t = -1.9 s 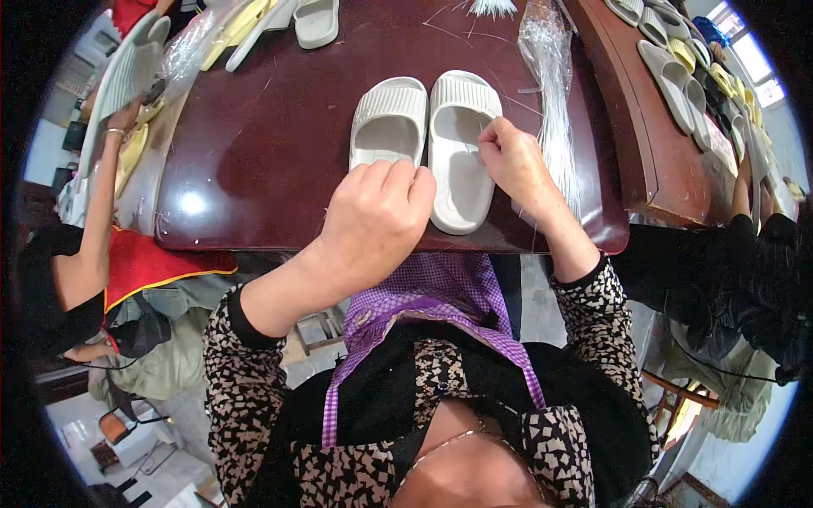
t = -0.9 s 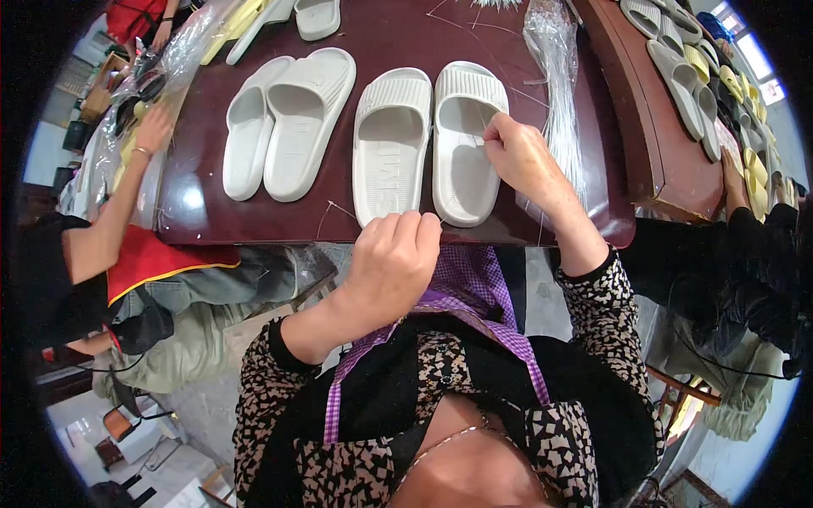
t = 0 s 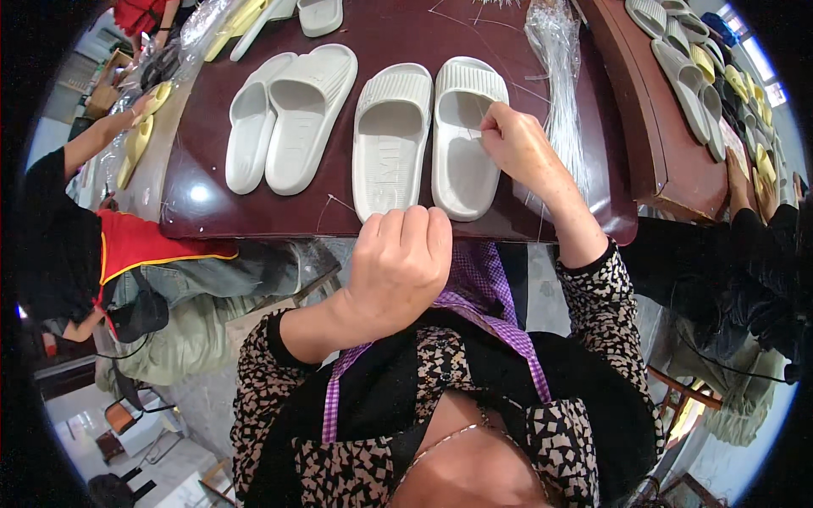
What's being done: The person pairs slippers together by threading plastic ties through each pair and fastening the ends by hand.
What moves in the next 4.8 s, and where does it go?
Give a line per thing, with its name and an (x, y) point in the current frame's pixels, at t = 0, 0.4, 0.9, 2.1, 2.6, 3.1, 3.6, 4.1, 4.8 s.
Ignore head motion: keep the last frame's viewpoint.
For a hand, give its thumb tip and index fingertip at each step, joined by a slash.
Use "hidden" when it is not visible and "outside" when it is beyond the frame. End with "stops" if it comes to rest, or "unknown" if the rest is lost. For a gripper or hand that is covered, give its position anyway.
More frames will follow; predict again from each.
light grey ribbed slipper: (390, 140) (390, 140) (390, 140) (396, 192) (407, 195) (432, 198) (423, 198) (420, 204) (406, 214)
light grey ribbed slipper: (467, 137) (467, 137) (467, 137) (501, 163) (495, 178) (509, 194) (496, 199) (494, 207) (488, 210)
thin clear plastic tie: (457, 140) (457, 141) (449, 126) (435, 50) (439, 51) (458, 65) (440, 71) (434, 84) (436, 98)
left hand: (427, 228)/(427, 227) (425, 225)/(423, 222) (418, 155)/(409, 156) (432, 157)/(432, 152) (414, 116)/(413, 97) (463, 74)/(463, 76) (431, 66)/(438, 70) (430, 77)/(435, 79) (430, 98)/(433, 99)
right hand: (492, 129)/(490, 125) (491, 129)/(490, 127) (493, 123)/(491, 119) (442, 48)/(443, 50) (443, 56)/(441, 56) (475, 60)/(471, 57) (453, 72)/(449, 68) (447, 85)/(445, 84) (444, 99)/(443, 95)

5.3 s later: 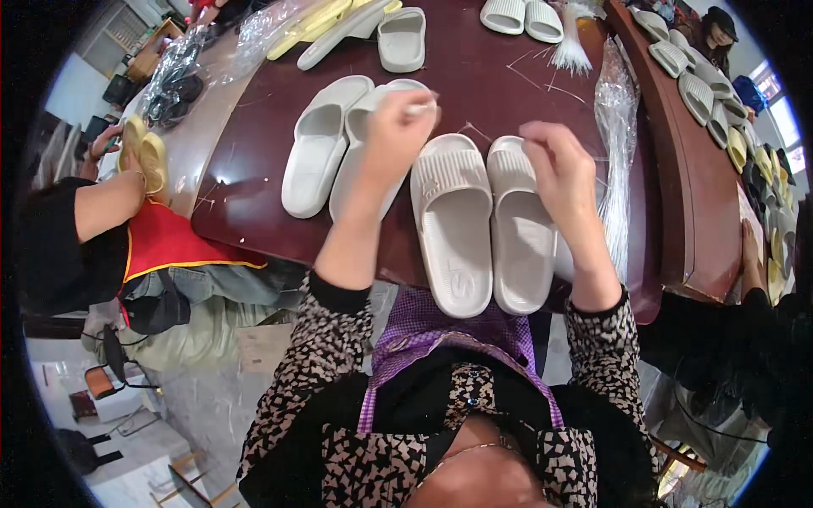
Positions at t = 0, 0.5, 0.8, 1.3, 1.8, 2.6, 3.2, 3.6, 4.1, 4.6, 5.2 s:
light grey ribbed slipper: (453, 222) (465, 219) (573, 174) (709, 175) stops
light grey ribbed slipper: (521, 224) (534, 203) (629, 186) (708, 188) stops
light grey ribbed slipper: (320, 146) (316, 127) (320, 155) (359, 162) (361, 158) (356, 151) stops
light grey ribbed slipper: (362, 142) (377, 146) (376, 153) (420, 154) (422, 152) (429, 143) stops
yellow slipper: (133, 150) (133, 150) (133, 150) (133, 150) (133, 150) (133, 150) (133, 150) (133, 150) (133, 150) (133, 150) (375, 80)
yellow slipper: (152, 161) (152, 161) (152, 161) (152, 161) (152, 161) (152, 161) (152, 161) (152, 161) (152, 161) (440, 67) (457, 71)
bundle of plastic ties in clear wrap: (617, 146) (617, 146) (617, 146) (617, 146) (556, 159) (544, 135) (541, 147) (557, 152) (569, 153) (565, 165) (565, 165)
thin clear plastic tie: hidden hidden hidden hidden hidden (530, 155) (524, 130) (484, 137) (362, 172) (335, 200) (359, 242)
left hand: (435, 113)/(430, 106) (353, 114)/(338, 117) (343, 126)/(331, 130) (390, 124)/(369, 130) (388, 131)/(372, 135) (433, 139)/(433, 127) (512, 131)/(517, 130) (485, 155)/(490, 158) (362, 188)/(367, 192) (346, 228)/(352, 227) (371, 269)/(377, 270)
right hand: (532, 142)/(531, 129) (497, 200)/(502, 195) (602, 165)/(604, 159) (603, 145)/(599, 133) (575, 158)/(565, 152) (547, 160)/(545, 157) (533, 134)/(539, 114) (547, 132)/(561, 107) (558, 126)/(566, 104) (474, 77)/(467, 64) (414, 54)/(410, 47)

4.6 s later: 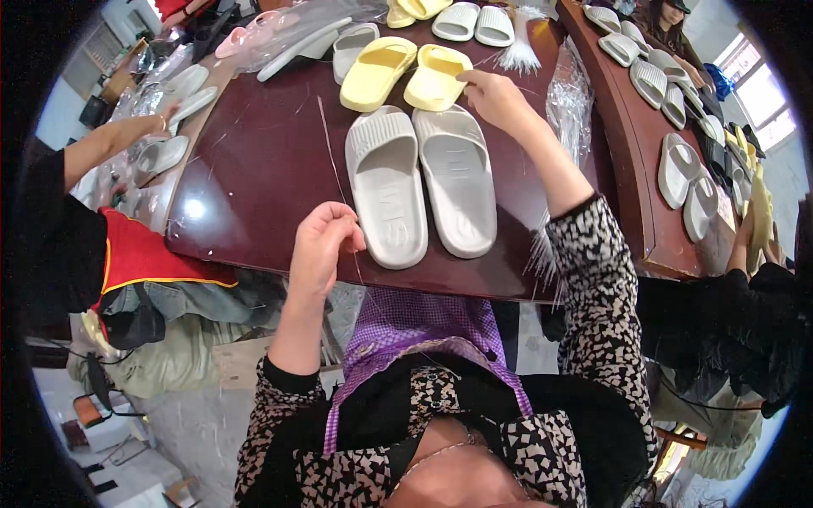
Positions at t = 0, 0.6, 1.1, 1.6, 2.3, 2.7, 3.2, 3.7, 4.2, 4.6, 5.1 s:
light grey ribbed slipper: (386, 185) (386, 185) (386, 185) (386, 185) (386, 185) (386, 185) (386, 185) (386, 185) (386, 185) (386, 185) (412, 193)
yellow slipper: (377, 72) (380, 84) (500, 44) (682, 89) (575, 75) stops
yellow slipper: (438, 77) (449, 84) (555, 41) (703, 64) (627, 102) stops
thin clear plastic tie: (340, 190) (360, 232) (348, 194) (348, 199) (427, 212) (445, 212) (465, 263) (444, 185) (455, 216) (451, 182) (453, 164)
left hand: (349, 218)/(354, 218) (371, 260)/(376, 261) (372, 244)/(378, 245) (361, 233)/(366, 233) (435, 227)/(440, 228) (405, 234)/(411, 235) (424, 258)/(427, 252) (426, 214)/(424, 207) (433, 245)/(433, 242) (422, 192)/(425, 189) (420, 177)/(423, 173)
right hand: (465, 91)/(458, 80) (412, 73)/(409, 67) (541, 6)/(543, 3) (702, 47)/(703, 40) (466, 214)/(440, 205) (513, 191)/(502, 183) (504, 226)/(494, 221) (481, 184)/(471, 181) (486, 185)/(477, 183) (487, 174)/(476, 168) (491, 109)/(493, 107)

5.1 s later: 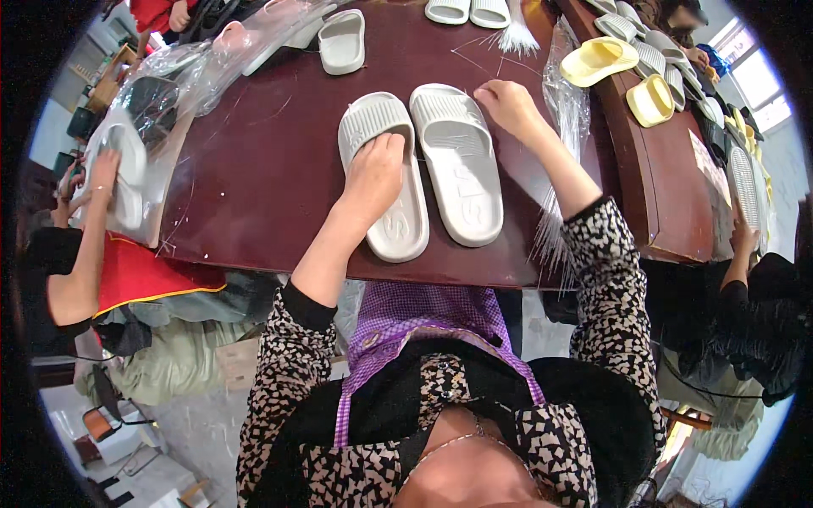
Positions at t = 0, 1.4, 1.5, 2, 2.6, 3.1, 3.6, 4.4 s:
light grey ribbed slipper: (384, 171) (438, 207) (437, 219) (441, 216) (440, 215) (436, 210) (434, 215) (429, 214)
light grey ribbed slipper: (457, 163) (509, 196) (509, 202) (510, 202) (508, 205) (508, 200) (505, 204) (502, 202)
thin clear plastic tie: (432, 146) (450, 106) (444, 91) (437, 84) (432, 89) (424, 84) (423, 88) (428, 97)
left hand: (394, 158)/(398, 153) (434, 108)/(434, 94) (445, 98)/(447, 91) (427, 87)/(431, 89) (428, 90)/(431, 94) (418, 86)/(419, 86) (419, 91)/(418, 91) (422, 98)/(423, 96)
right hand: (478, 91)/(480, 89) (462, 83)/(456, 83) (454, 83)/(448, 83) (452, 85)/(445, 80) (441, 93)/(435, 87) (437, 93)/(432, 88) (435, 96)/(431, 91) (438, 99)/(443, 86)

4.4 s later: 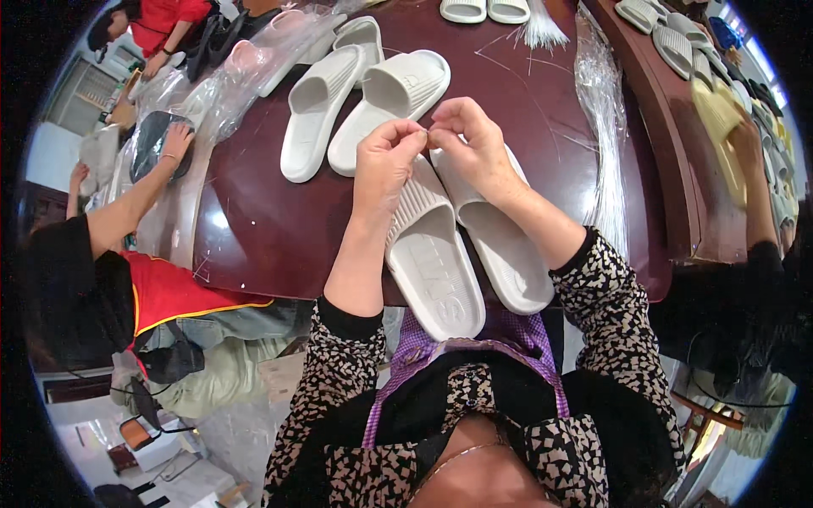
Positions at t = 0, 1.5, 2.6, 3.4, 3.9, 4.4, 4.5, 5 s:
light grey ribbed slipper: (432, 250) (556, 136) hidden hidden hidden hidden hidden hidden
light grey ribbed slipper: (500, 235) (606, 122) hidden hidden hidden hidden hidden hidden
light grey ribbed slipper: (318, 112) (327, 121) (518, 44) hidden hidden hidden hidden hidden
light grey ribbed slipper: (387, 102) (381, 130) (545, 105) hidden hidden (626, 51) stops
bundle of plastic ties in clear wrap: (605, 127) (605, 127) (605, 127) (605, 127) (605, 127) (605, 127) (605, 127) (558, 110)
thin clear plastic tie: hidden hidden hidden hidden hidden (547, 171) (553, 174) (476, 139)
left hand: (421, 133)/(422, 130) (355, 103)/(358, 100) (436, 148)/(442, 113) (391, 105)/(414, 55) outside (529, 163)/(543, 155) (534, 175)/(546, 169) (482, 172)/(488, 172)
right hand: (437, 132)/(441, 117) (585, 104)/(578, 100) (591, 86)/(592, 64) (568, 224)/(564, 211) (539, 146)/(524, 127) (555, 190)/(556, 175) (565, 185)/(567, 171) (543, 145)/(537, 113)

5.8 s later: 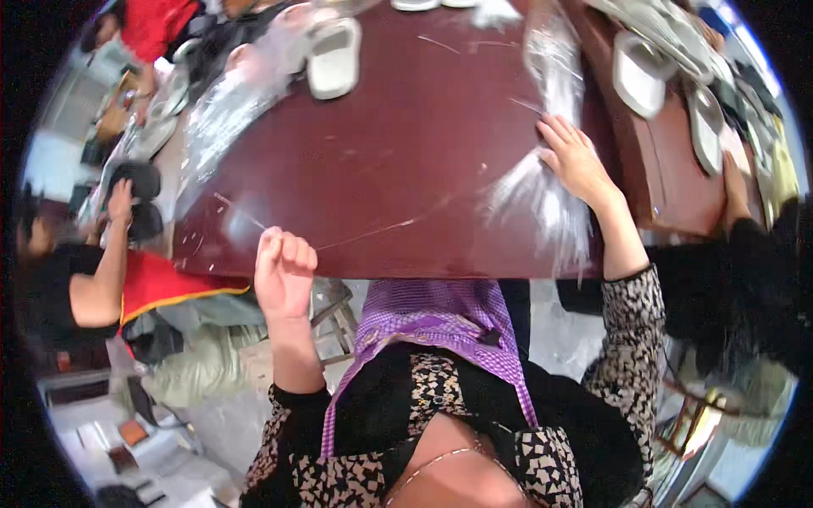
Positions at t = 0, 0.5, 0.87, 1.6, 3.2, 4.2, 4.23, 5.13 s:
light grey slipper: (333, 57) (333, 57) (333, 57) (333, 57) (416, 100) (473, 153) (473, 150) (487, 133)
light grey slipper: (282, 57) (282, 57) (282, 57) (282, 57) (282, 57) (413, 77) (410, 77) (449, 97)
bundle of plastic ties in clear wrap: (556, 140) (545, 104) stops
thin clear plastic tie: (333, 244) (365, 193) (412, 199) (390, 206) (500, 112) hidden hidden hidden
left hand: (280, 235)/(286, 234) (368, 226)/(374, 224) (407, 226)/(414, 227) (307, 230)/(305, 228) (407, 151)/(392, 122) (386, 99)/(382, 92) (383, 98)/(381, 94) (438, 146)/(452, 146)
right hand: (546, 153)/(544, 125) (460, 194)/(445, 178) (420, 184)/(413, 190) (513, 121)/(505, 131) (496, 125)/(488, 129) (501, 138)/(508, 136) (504, 135)/(511, 134) (503, 118)/(504, 114)

